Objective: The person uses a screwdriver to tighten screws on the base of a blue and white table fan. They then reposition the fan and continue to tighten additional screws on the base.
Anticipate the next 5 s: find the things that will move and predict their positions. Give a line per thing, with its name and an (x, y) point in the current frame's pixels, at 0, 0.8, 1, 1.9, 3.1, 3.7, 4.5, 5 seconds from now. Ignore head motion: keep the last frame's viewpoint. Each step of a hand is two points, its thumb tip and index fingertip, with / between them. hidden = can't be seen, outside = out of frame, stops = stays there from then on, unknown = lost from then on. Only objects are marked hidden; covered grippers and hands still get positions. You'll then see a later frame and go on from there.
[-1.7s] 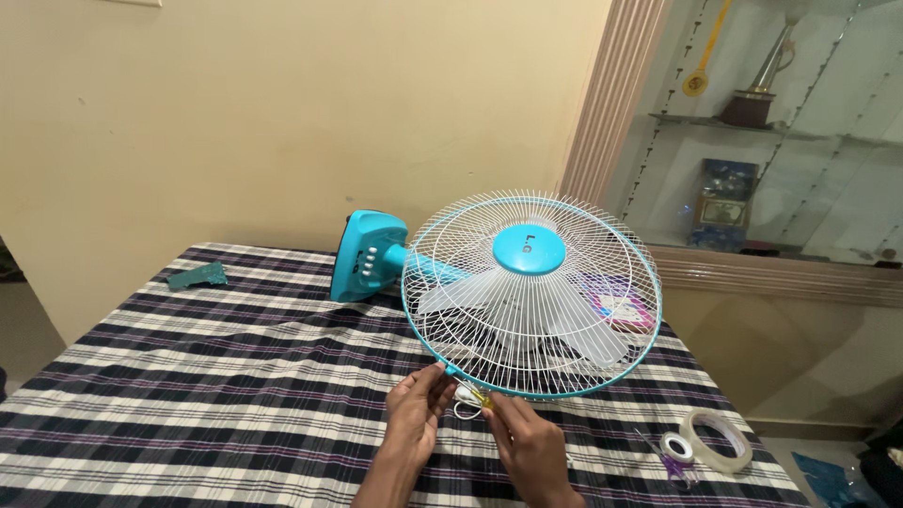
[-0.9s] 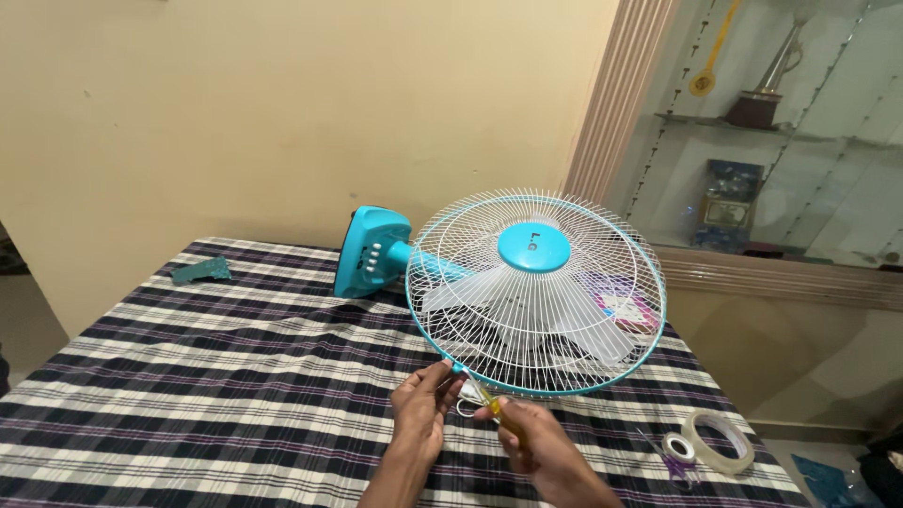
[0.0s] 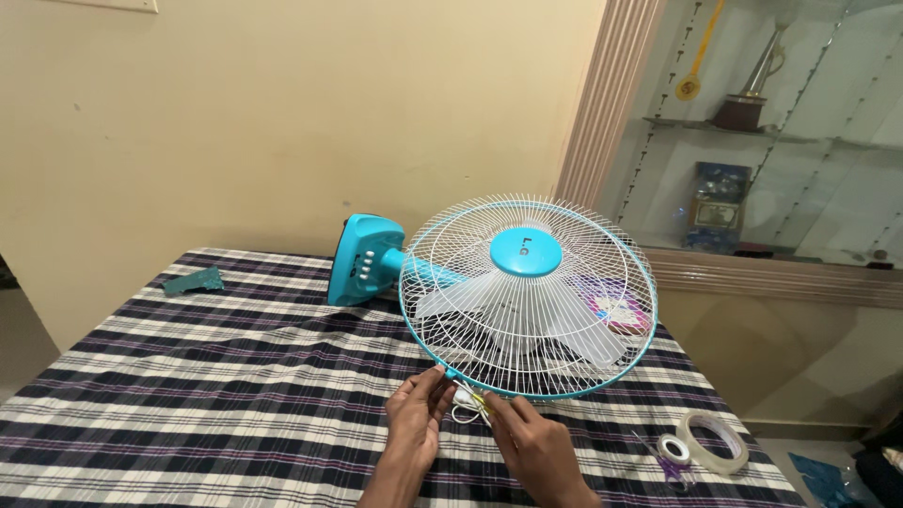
yellow-handled screwdriver: (478, 401) (477, 409) (483, 416) (488, 408) (487, 402) (485, 419) (512, 403) (510, 406)
right hand: (492, 421)/(488, 391) (483, 416)/(477, 408) (492, 413)/(473, 421) (493, 421)/(498, 405) (496, 409)/(493, 410) (496, 412)/(477, 430) (515, 414)/(517, 393) (517, 418)/(522, 406)

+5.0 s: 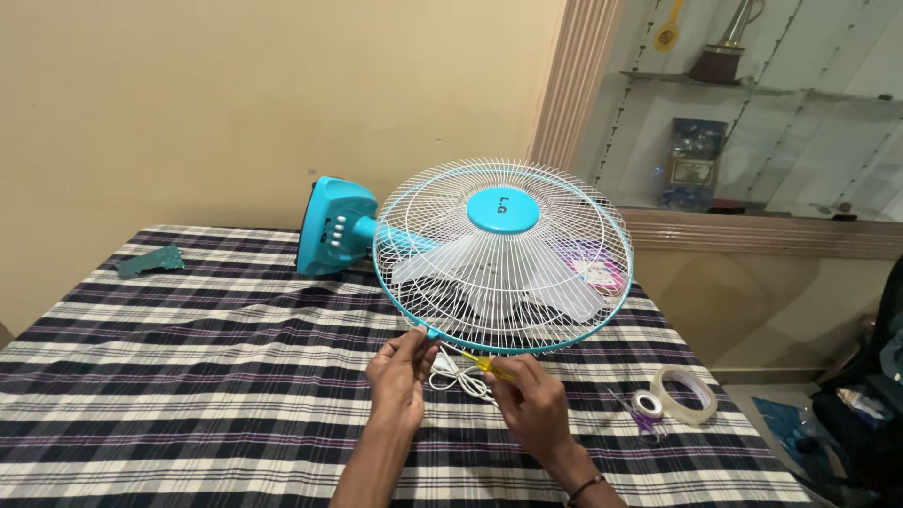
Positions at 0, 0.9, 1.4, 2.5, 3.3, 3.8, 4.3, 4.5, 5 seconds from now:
right hand: (492, 375)/(497, 363) (488, 374)/(488, 362) (487, 372)/(487, 358) (487, 374)/(485, 357) (486, 366)/(479, 371) (484, 363)/(467, 392) (491, 376)/(492, 367) (490, 367)/(493, 350) (494, 376)/(495, 359)

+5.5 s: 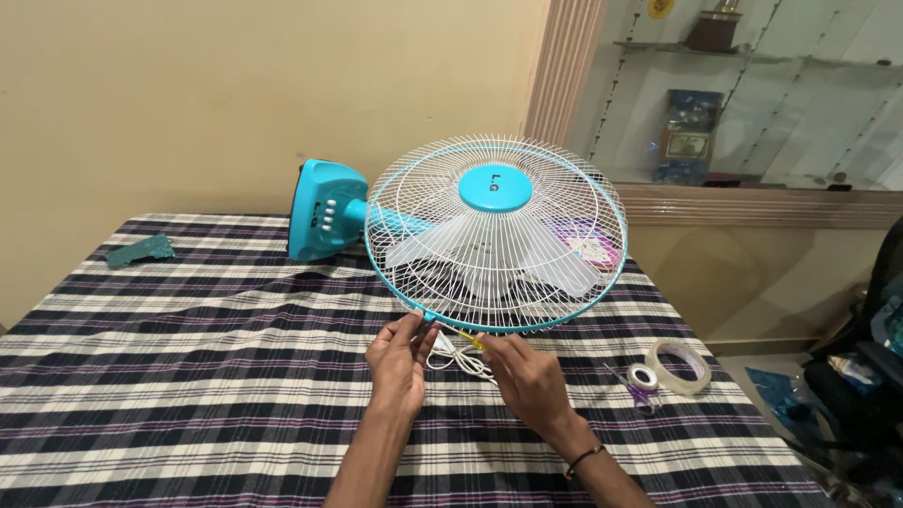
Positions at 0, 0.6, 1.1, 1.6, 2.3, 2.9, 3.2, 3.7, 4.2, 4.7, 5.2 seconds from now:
yellow-handled screwdriver: (476, 341) (472, 340) (467, 341) (463, 356) (480, 343) (474, 341) (471, 345) (462, 336) (461, 343) (461, 354) (466, 354)
right hand: (485, 356)/(481, 336) (481, 352)/(477, 333) (475, 349)/(469, 334) (478, 349)/(464, 361) (486, 343)/(487, 347) (479, 350)/(479, 339) (479, 358)/(475, 339) (483, 355)/(470, 330) (471, 348)/(466, 336) (473, 347)/(448, 360) (454, 356)/(461, 355)

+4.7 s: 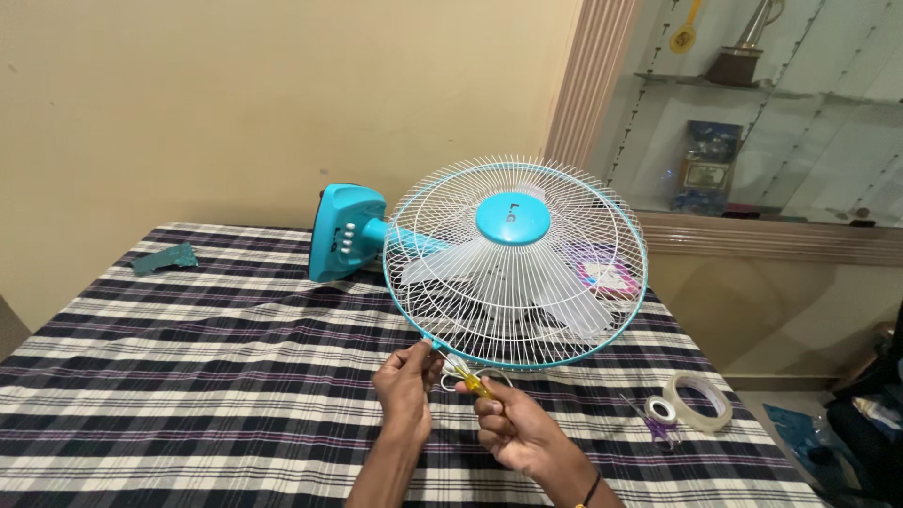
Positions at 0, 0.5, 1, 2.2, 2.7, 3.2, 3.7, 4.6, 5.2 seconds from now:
right hand: (487, 377)/(461, 389) (468, 386)/(475, 385) (473, 375)/(469, 392) (476, 380)/(483, 386) (468, 391)/(474, 380) (475, 382)/(464, 401) (465, 392)/(471, 391) (469, 382)/(460, 399) (469, 393)/(475, 380)

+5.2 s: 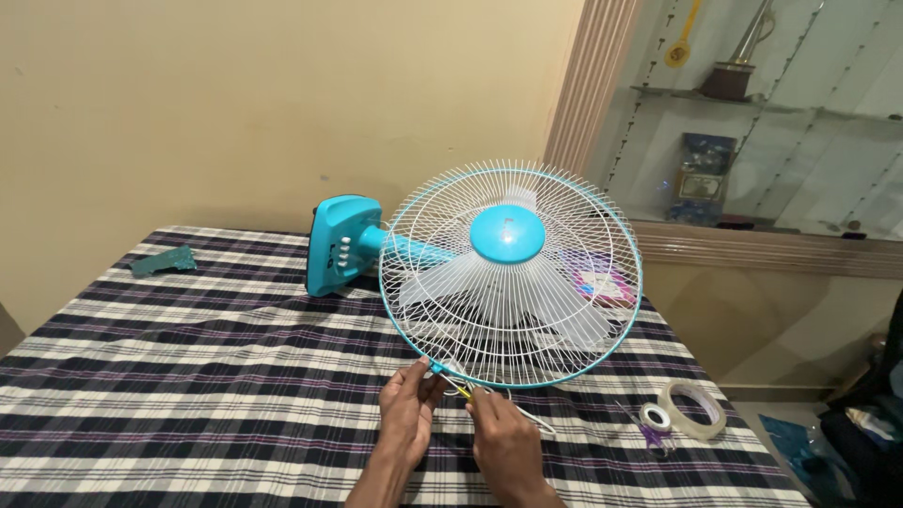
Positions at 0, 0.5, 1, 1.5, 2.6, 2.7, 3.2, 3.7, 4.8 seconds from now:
yellow-handled screwdriver: (467, 395) (460, 402) (466, 406) (479, 404) (619, 368) (615, 387) (588, 490) stops
left hand: (425, 361)/(421, 370) (425, 363)/(422, 370) (423, 358)/(419, 367) (428, 363)/(422, 372) (444, 368)/(439, 377) (444, 368)/(439, 376) (443, 371)/(438, 383) (463, 382)/(462, 391) (488, 392)/(498, 398)
right hand: (470, 408)/(476, 395) (472, 404)/(462, 422) (470, 400)/(463, 416) (479, 415)/(474, 415) (581, 349)/(582, 354) (576, 362)/(576, 373) (527, 420)/(529, 425) (485, 409)/(489, 392) (505, 398)/(522, 396)

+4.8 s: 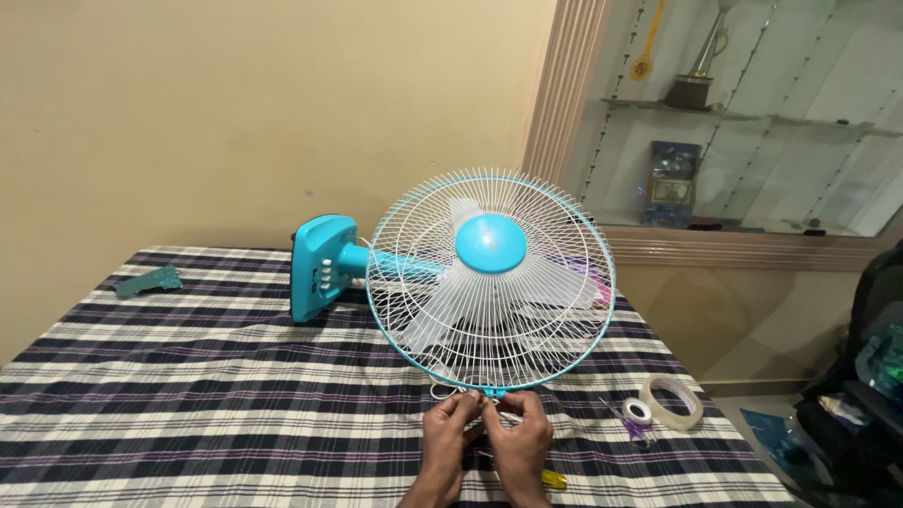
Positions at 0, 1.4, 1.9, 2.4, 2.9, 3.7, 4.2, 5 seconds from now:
left hand: (471, 397)/(482, 403) (489, 402)/(490, 407) (492, 404)/(493, 405) (490, 412)/(494, 399) (487, 416)/(498, 398) (333, 347)/(277, 329) (313, 365)/(311, 384) (304, 353)/(299, 346)
right hand: (488, 402)/(505, 399) (504, 404)/(506, 404) (502, 404)/(511, 405) (509, 400)/(516, 402) (510, 394)/(520, 397) (537, 389)/(543, 391) (570, 381)/(579, 381) (572, 374)/(576, 370)

